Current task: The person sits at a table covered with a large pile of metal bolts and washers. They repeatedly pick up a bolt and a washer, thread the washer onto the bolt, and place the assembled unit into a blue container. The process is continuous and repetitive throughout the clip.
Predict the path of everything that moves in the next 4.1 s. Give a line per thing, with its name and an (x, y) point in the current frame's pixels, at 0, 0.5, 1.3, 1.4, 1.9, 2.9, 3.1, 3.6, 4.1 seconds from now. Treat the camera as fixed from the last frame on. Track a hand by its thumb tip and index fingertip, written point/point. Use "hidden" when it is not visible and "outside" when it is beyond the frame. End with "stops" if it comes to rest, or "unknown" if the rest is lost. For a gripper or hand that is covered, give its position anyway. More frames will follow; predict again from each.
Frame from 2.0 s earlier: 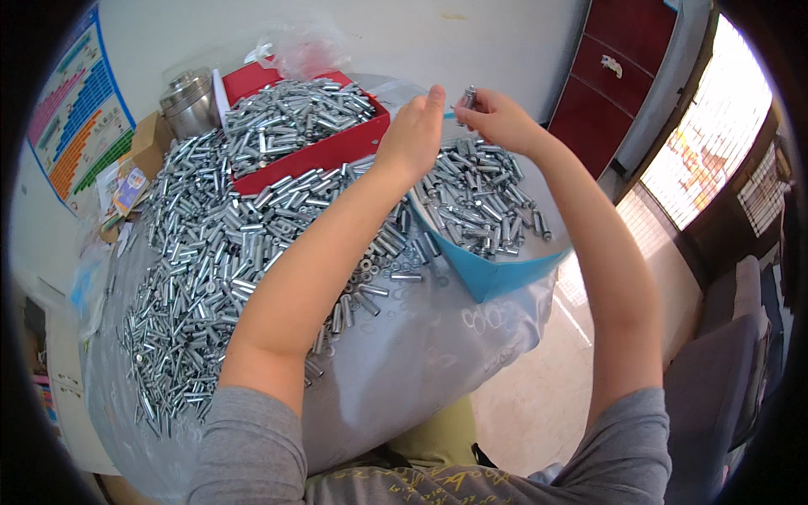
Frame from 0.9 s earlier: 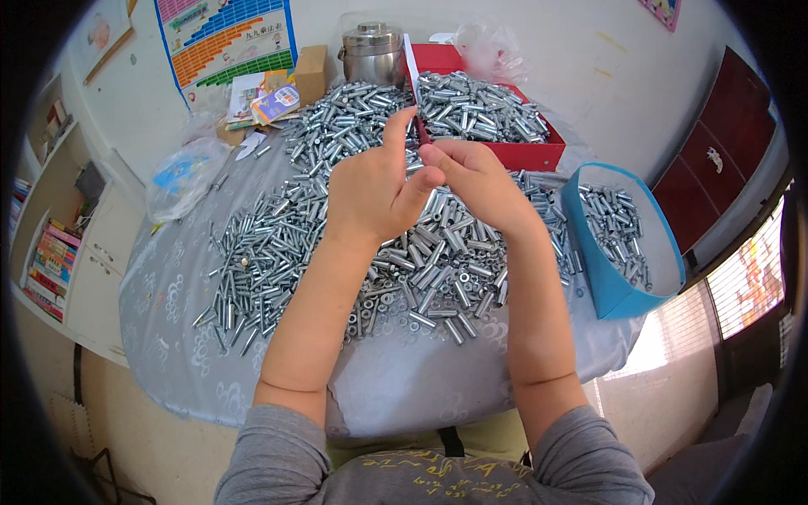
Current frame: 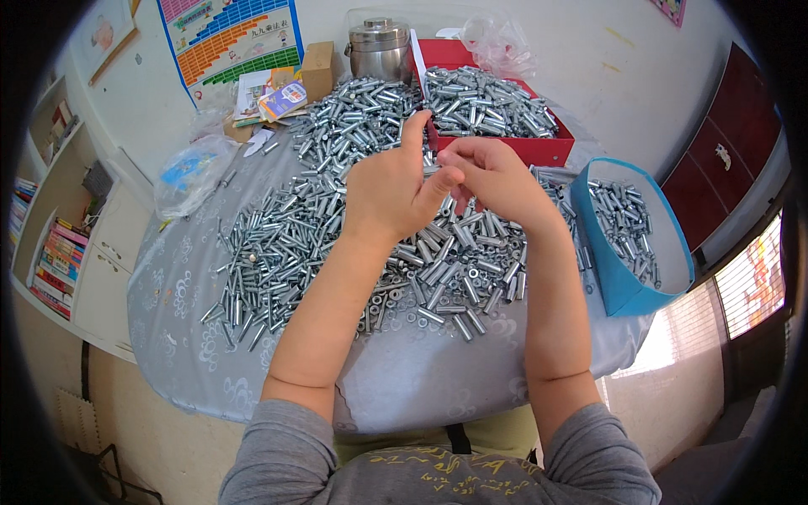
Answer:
left hand: (470, 172)/(417, 120) (471, 175)/(423, 125) (465, 167)/(417, 128) (463, 166)/(418, 127) (458, 163)/(423, 123) (450, 159)/(410, 136) (450, 157)/(410, 136) (446, 155)/(414, 134) (416, 146)/(386, 148)
right hand: (443, 156)/(441, 165) (445, 152)/(437, 148) (445, 151)/(434, 135) (440, 158)/(430, 143) (445, 155)/(433, 148) (447, 163)/(446, 173) (458, 159)/(465, 169) (446, 159)/(450, 171) (459, 186)/(466, 186)

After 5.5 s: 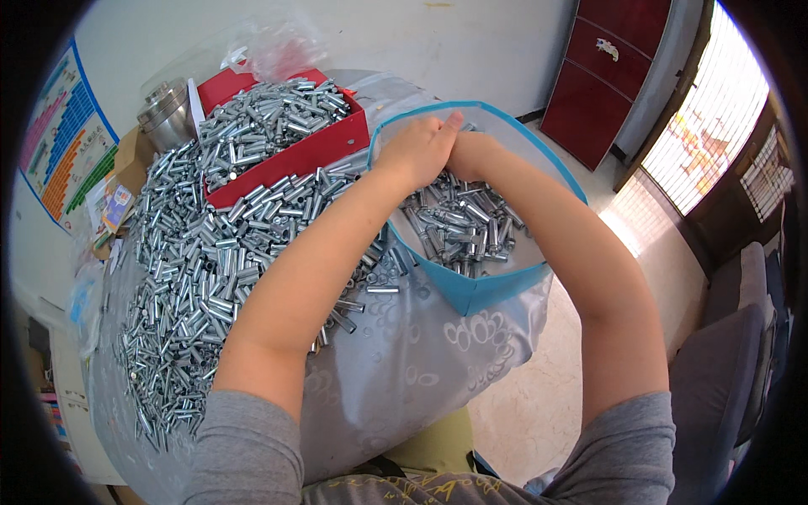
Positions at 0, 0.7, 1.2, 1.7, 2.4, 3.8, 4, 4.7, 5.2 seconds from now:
silver expansion bolt: hidden hidden (131, 266) (137, 272) (154, 267) (160, 268) (159, 271) (169, 258) hidden
left hand: (458, 112)/(439, 137) (177, 153)/(218, 141) (91, 249)/(113, 239) (92, 253)/(120, 240) (109, 246)/(128, 236) (120, 241)/(136, 234) (120, 240)/(137, 233) (126, 238)/(140, 234) (127, 238)/(142, 235)
right hand: (445, 170)/(451, 161) (227, 173)/(232, 173) (132, 240)/(152, 279) (133, 256)/(143, 258) (151, 245)/(153, 253) (156, 242)/(151, 260) (156, 240)/(150, 262) (176, 242)/(182, 254) (176, 238)/(189, 244)

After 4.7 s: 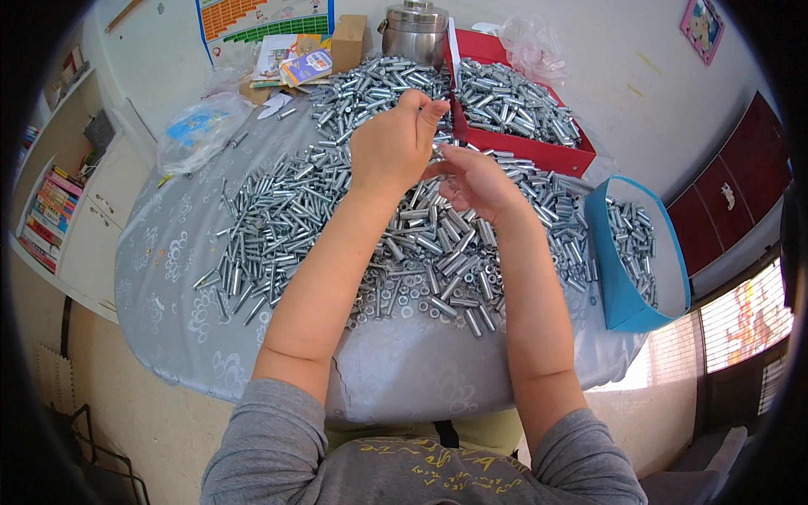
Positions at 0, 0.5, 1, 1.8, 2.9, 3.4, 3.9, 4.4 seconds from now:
silver expansion bolt: hidden hidden hidden (632, 221) (638, 147) hidden hidden hidden
left hand: (439, 104)/(427, 110) (439, 105)/(427, 112) (427, 121)/(400, 130) (640, 190)/(618, 187) (619, 124)/(613, 145) (431, 93)/(442, 123) (414, 97)/(423, 134) (551, 151)/(529, 178)
right hand: (445, 143)/(427, 155) (466, 143)/(460, 154) (482, 179)/(489, 165) (630, 229)/(625, 218) (646, 145)/(628, 146) (469, 137)/(468, 141) (480, 159)/(482, 147) (656, 228)/(659, 217)

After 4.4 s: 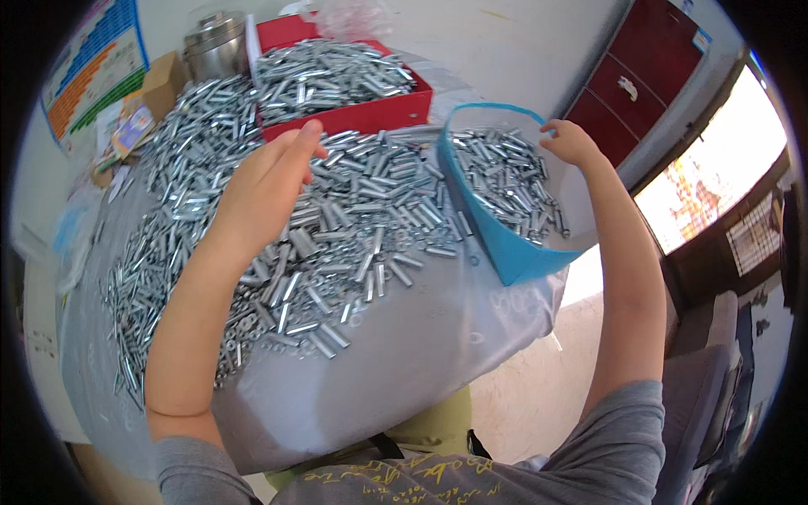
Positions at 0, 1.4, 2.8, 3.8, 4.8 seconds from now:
silver expansion bolt: hidden (527, 142) (196, 158) hidden hidden
left hand: (315, 123)/(321, 161) (475, 86)/(483, 123) (139, 162)/(202, 130) (169, 157)/(212, 122) (215, 160)/(218, 121)
right hand: (541, 145)/(543, 132) (524, 145)/(525, 144) (221, 154)/(212, 154) (217, 149)/(217, 150) (243, 143)/(240, 149)

